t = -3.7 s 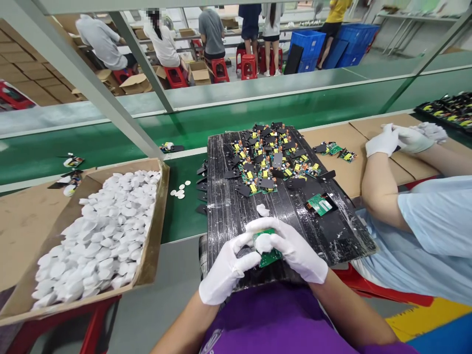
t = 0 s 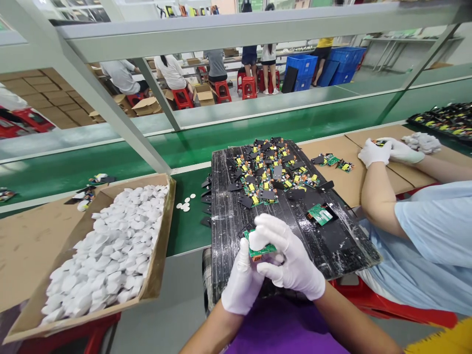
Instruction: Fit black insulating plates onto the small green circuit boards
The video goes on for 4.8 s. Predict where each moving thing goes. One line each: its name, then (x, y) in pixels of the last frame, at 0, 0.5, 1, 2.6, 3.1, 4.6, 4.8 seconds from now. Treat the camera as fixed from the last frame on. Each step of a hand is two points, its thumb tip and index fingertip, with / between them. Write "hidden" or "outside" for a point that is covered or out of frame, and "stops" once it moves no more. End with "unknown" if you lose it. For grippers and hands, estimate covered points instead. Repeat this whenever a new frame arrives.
green circuit board with black plate: (259, 245) (256, 241) (261, 245) (261, 242) (261, 246) (247, 243) (257, 238)
left hand: (246, 235)/(271, 234) (252, 247)/(267, 233) (256, 241)/(269, 240) (256, 241)/(272, 245) (255, 242)/(266, 279) (259, 253)/(242, 225) (254, 251)/(243, 224)
right hand: (257, 265)/(254, 233) (256, 258)/(253, 235) (262, 257)/(255, 246) (257, 265)/(250, 226) (255, 264)/(247, 237) (264, 249)/(257, 235) (267, 242)/(263, 230)

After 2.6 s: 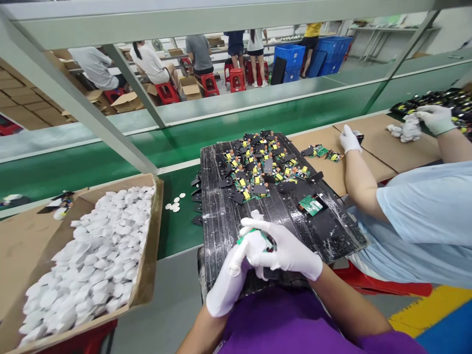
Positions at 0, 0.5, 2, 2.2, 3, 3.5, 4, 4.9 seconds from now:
green circuit board with black plate: (253, 239) (253, 243) (239, 242) (248, 236) (248, 244) (242, 238) (242, 237) (242, 233)
left hand: (248, 238)/(265, 241) (246, 239)/(260, 275) (251, 250)/(234, 224) (246, 249)/(234, 223) (245, 244)/(252, 240) (241, 239)/(243, 226) (233, 235)/(242, 238) (249, 242)/(242, 232)
right hand: (249, 262)/(241, 223) (248, 262)/(238, 235) (256, 246)/(249, 233) (259, 238)/(255, 227) (267, 237)/(258, 228) (252, 257)/(243, 236) (251, 251)/(250, 245) (254, 248)/(257, 241)

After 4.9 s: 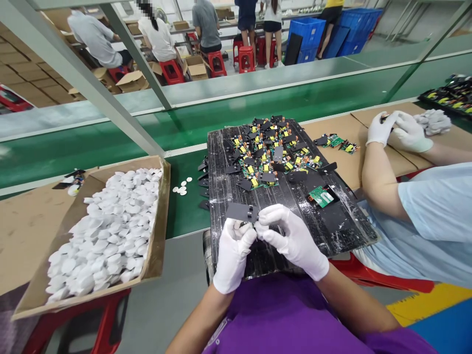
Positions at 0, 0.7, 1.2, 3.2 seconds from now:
green circuit board with black plate: (249, 218) (249, 218) (260, 229) (262, 232)
left hand: (256, 228)/(248, 217) (250, 222)/(252, 222) (252, 217)/(261, 236) (251, 219)/(263, 225)
right hand: (261, 233)/(264, 227) (256, 237)/(255, 223) (247, 247)/(248, 214) (252, 242)/(249, 215)

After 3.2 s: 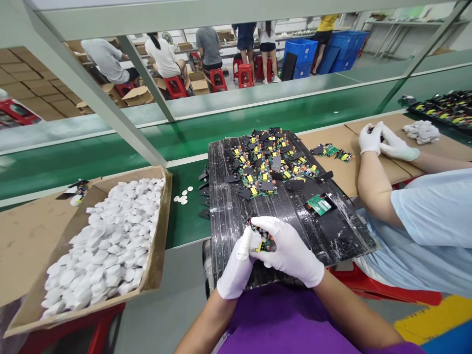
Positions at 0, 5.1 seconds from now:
green circuit board with black plate: (263, 240) (200, 136)
left hand: (251, 227)/(263, 233) (190, 127)/(185, 132)
right hand: (253, 251)/(250, 223) (291, 234)/(284, 221)

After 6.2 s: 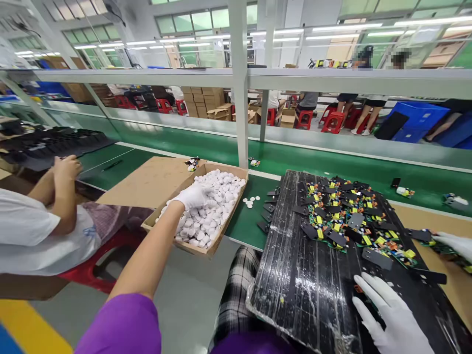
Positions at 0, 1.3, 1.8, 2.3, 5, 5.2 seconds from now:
handful of white pads: hidden hidden hidden (234, 201) (319, 254) (319, 254)
right hand: (358, 302)/(355, 278) (359, 301)/(355, 278) (358, 298)/(355, 275) (360, 299)/(356, 276) (354, 291)/(351, 273) (356, 292)/(351, 274)

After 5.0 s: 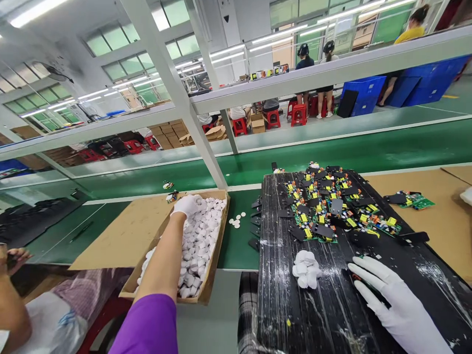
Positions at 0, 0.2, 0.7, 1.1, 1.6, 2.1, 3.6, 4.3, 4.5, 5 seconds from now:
green circuit board with black plate: (356, 278) (356, 278) (356, 278) (356, 278) (356, 278) (356, 278) (327, 281) (336, 290) stops
handful of white pads: (195, 206) (195, 206) (215, 219) (238, 234) (287, 266) (292, 267) (290, 264) stops
right hand: (359, 287)/(350, 268) (360, 287)/(351, 268) (359, 285)/(349, 268) (362, 284)/(351, 267) (360, 283)/(351, 266) (296, 272)/(297, 272) (340, 294)/(337, 277) (333, 282)/(337, 277) (334, 289)/(330, 274) (331, 281)/(338, 278)

